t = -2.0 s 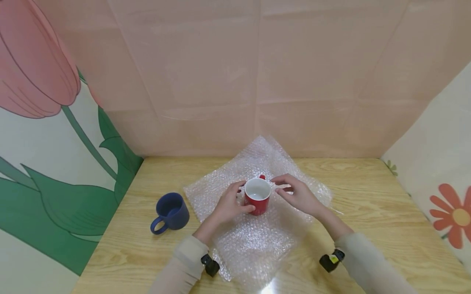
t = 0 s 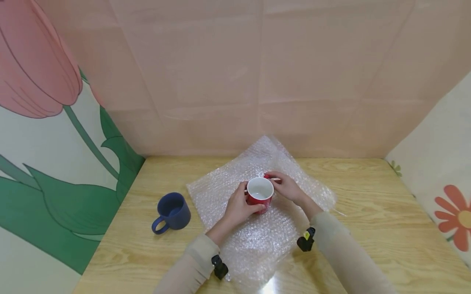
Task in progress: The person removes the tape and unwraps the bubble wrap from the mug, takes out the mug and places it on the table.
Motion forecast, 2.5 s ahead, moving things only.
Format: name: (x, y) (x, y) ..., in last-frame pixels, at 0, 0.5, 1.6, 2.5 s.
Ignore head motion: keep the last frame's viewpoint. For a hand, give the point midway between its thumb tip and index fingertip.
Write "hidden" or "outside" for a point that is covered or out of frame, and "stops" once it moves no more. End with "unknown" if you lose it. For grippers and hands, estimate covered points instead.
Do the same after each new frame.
red mug with white interior: (260, 195) (265, 190) (307, 191) (349, 212)
left hand: (267, 194) (273, 189) (313, 190) (350, 210)
right hand: (275, 179) (283, 174) (333, 179) (374, 204)

